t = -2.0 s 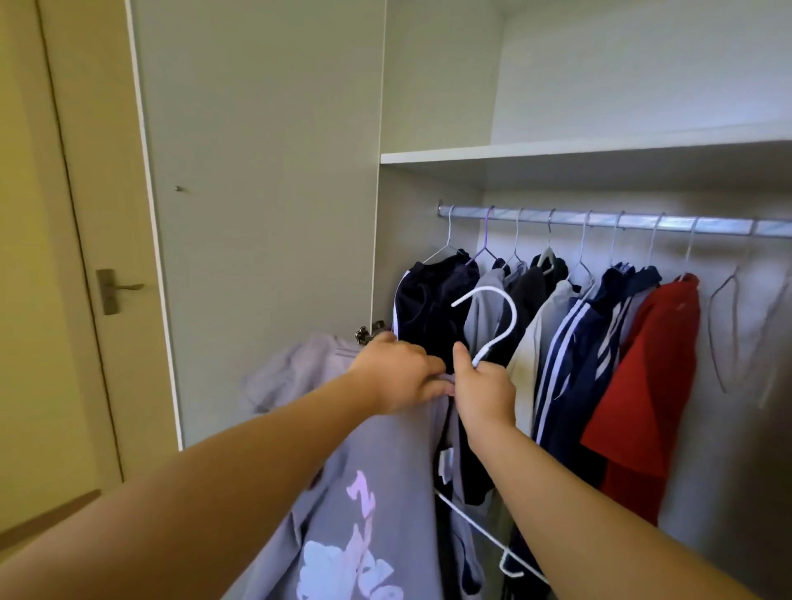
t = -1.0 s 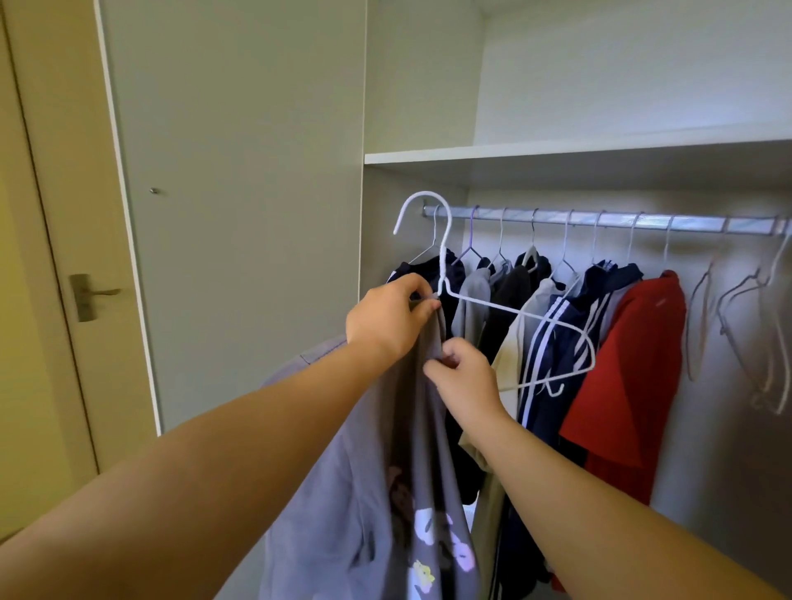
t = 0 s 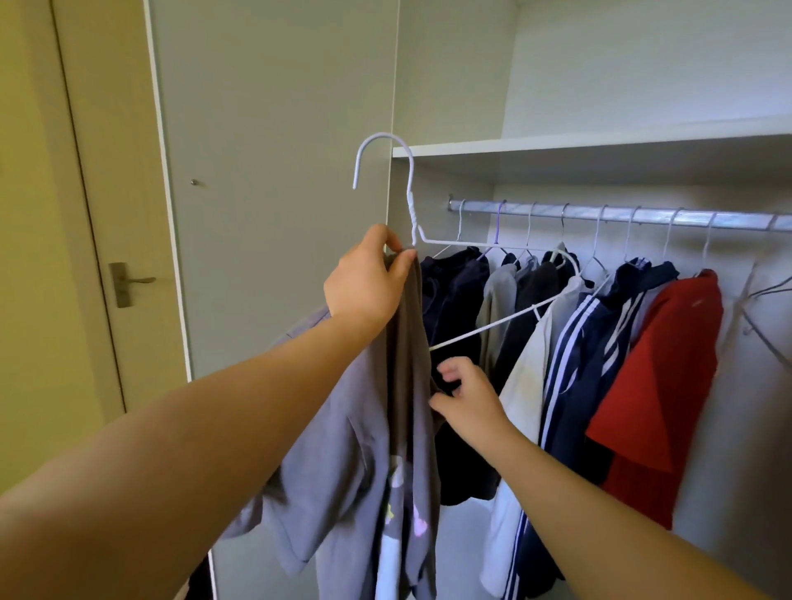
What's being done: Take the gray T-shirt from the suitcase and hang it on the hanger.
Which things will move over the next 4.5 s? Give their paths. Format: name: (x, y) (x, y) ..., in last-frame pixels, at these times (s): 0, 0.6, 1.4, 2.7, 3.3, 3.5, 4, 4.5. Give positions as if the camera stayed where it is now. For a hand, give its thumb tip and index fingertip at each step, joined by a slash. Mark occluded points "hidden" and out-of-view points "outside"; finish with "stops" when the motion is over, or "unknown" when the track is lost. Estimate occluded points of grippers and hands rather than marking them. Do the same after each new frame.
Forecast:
gray T-shirt with bear print: (359, 452) (353, 434) (374, 452) (351, 443) (341, 428) (351, 432) (354, 419) (378, 461)
white wire hanger: (421, 297) (399, 281) (374, 324) (415, 318) (386, 288) (408, 308) (392, 279) (364, 335)
left hand: (408, 241)/(394, 247) (382, 224)/(374, 235) (359, 282)/(341, 295) (407, 271)/(397, 281) (369, 240)/(362, 257) (398, 258)/(391, 273) (377, 226)/(367, 245) (352, 293)/(329, 306)
right hand: (429, 394)/(430, 369) (425, 479)/(421, 472) (505, 385)/(526, 399) (410, 402)/(408, 396) (419, 439)/(416, 421) (417, 390)/(408, 382) (428, 470)/(435, 475) (506, 395)/(519, 404)

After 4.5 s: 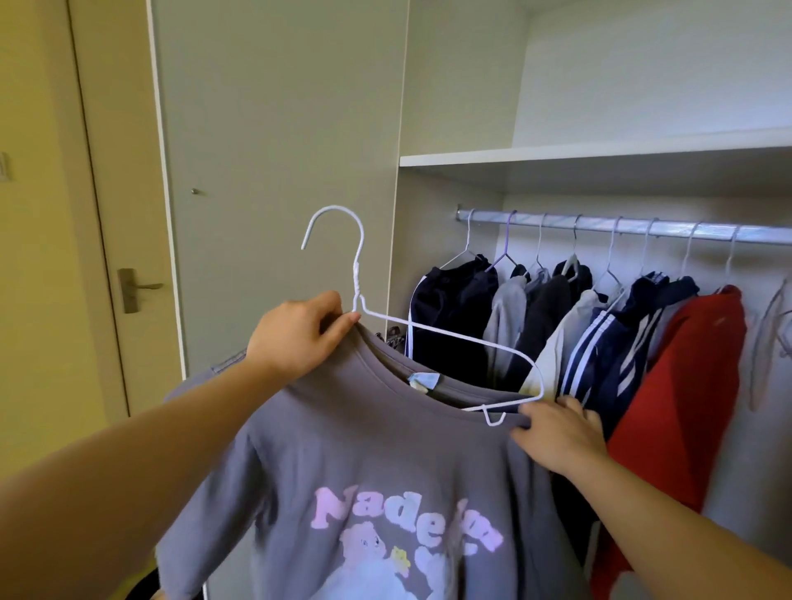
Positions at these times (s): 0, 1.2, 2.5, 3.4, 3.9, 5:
gray T-shirt with bear print: (377, 489) (384, 501) (394, 503) (477, 574) outside (733, 557)
white wire hanger: (365, 353) (404, 384) (386, 367) (521, 455) (733, 591) (729, 395)
left hand: (353, 308)/(329, 322) (397, 337)/(378, 349) (373, 333)/(370, 346) (516, 425)/(503, 429) (700, 504)/(663, 517) (679, 351)/(685, 357)
right hand: (516, 418)/(530, 429) (471, 374)/(475, 371) (559, 400)/(536, 397) (537, 453)/(568, 478) outside (735, 416)/(720, 415)

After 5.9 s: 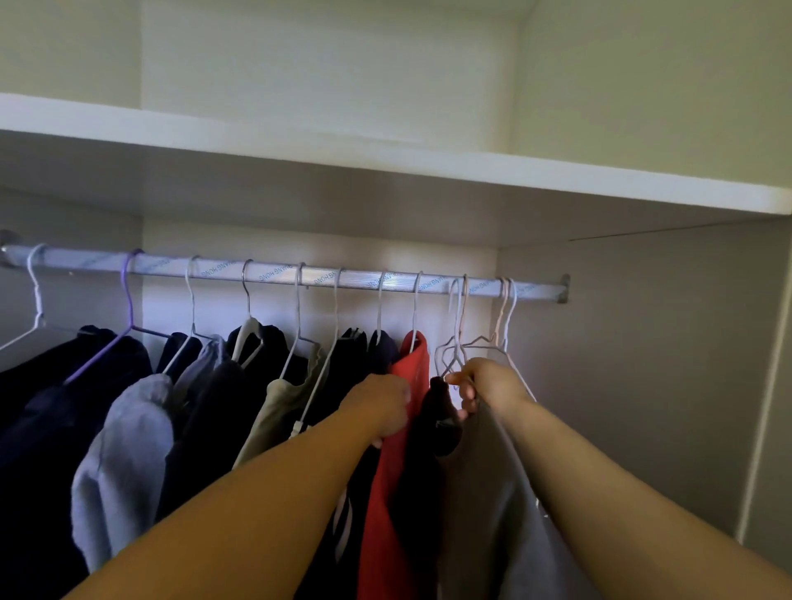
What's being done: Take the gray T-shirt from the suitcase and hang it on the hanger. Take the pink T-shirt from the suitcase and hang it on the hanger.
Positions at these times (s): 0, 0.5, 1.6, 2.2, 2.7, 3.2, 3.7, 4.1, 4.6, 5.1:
gray T-shirt with bear print: (476, 501) (458, 489) (451, 547) (418, 545) stops
white wire hanger: (452, 396) (435, 374) (438, 376) (468, 399) stops
left hand: (394, 412)/(406, 402) (400, 405)/(407, 409) (397, 401)/(409, 394) outside unknown
right hand: (461, 382)/(449, 385) (437, 364)/(437, 366) (427, 379)/(425, 373) outside unknown

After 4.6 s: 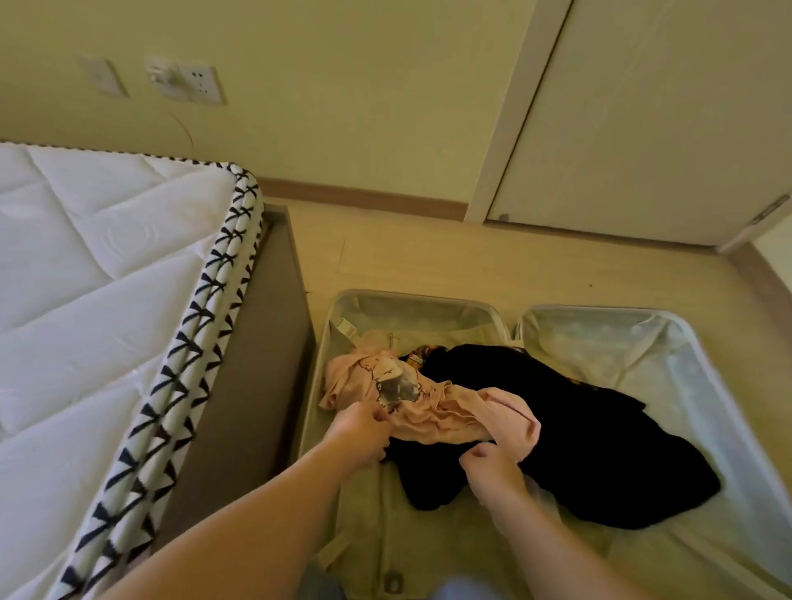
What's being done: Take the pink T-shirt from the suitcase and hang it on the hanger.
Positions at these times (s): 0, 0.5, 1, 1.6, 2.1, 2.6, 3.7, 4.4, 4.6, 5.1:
pink T-shirt with cartoon print: (427, 402) (422, 404) (406, 406) (437, 412) (627, 395) hidden hidden hidden hidden hidden
left hand: (384, 420)/(394, 424) (385, 426)/(393, 432) (442, 399)/(443, 366) (425, 315)/(427, 314) unknown
right hand: (469, 451)/(465, 467) (490, 445)/(496, 437) (476, 397)/(461, 382) (495, 328)/(488, 344) unknown

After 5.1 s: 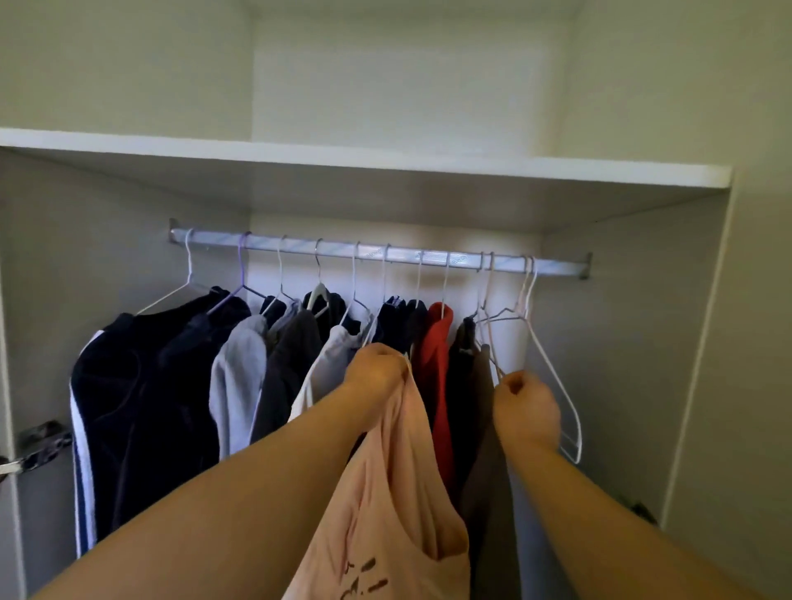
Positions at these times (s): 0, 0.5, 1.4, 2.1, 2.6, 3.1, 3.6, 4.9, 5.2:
pink T-shirt with cartoon print: (390, 520) (399, 465) outside outside outside outside outside outside outside
pink wire hanger: (495, 365) (492, 342) outside outside outside outside outside outside outside
left hand: (393, 370)/(404, 366) (399, 365)/(407, 363) (367, 496)/(377, 480) (149, 577)/(180, 552) outside outside outside outside outside
right hand: (507, 383)/(498, 384) (501, 356)/(497, 367) (441, 580)/(455, 595) outside (62, 503)/(133, 456) (104, 506)/(62, 597) (219, 523)/(202, 585) (126, 537)/(172, 492) outside

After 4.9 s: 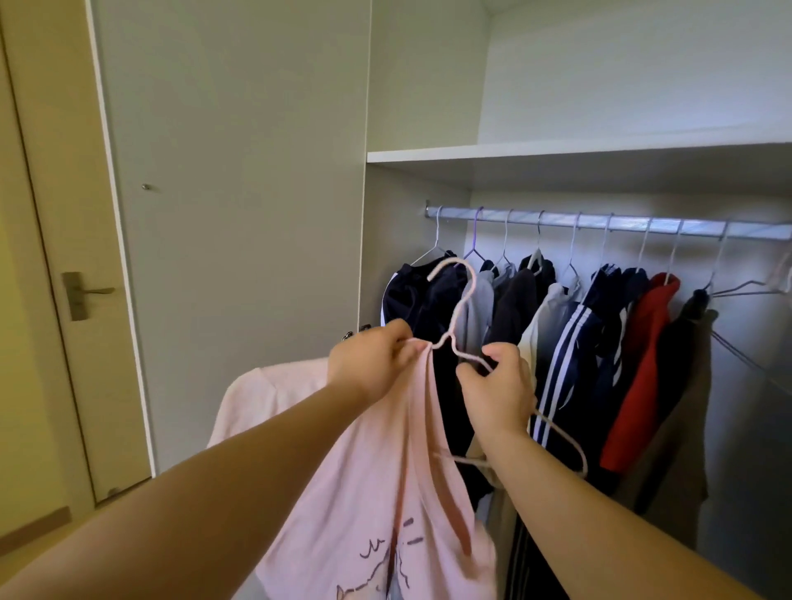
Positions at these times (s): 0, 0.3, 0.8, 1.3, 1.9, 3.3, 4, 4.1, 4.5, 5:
pink T-shirt with cartoon print: (365, 495) (359, 485) (342, 484) (347, 457) (368, 485) (385, 465) (392, 488) (395, 492) (412, 499) (407, 485)
pink wire hanger: (439, 396) (427, 369) (429, 358) (404, 307) (374, 363) (379, 373) (438, 395) (450, 389) (448, 381) (429, 361)
left hand: (420, 333)/(404, 338) (404, 316)/(391, 322) (406, 306)/(389, 319) (367, 261)/(359, 273) (353, 322)/(332, 319) (361, 332)/(350, 324) (416, 345)/(400, 365) (400, 344)/(382, 367) (419, 348)/(399, 368) (403, 318)/(389, 350)
right hand: (463, 362)/(480, 349) (427, 380)/(424, 369) (400, 394)/(392, 395) (404, 472)/(412, 465) (502, 432)/(489, 421) (518, 400)/(515, 394) (454, 362)/(475, 382) (461, 357)/(486, 381) (467, 356)/(488, 371) (533, 372)/(525, 373)

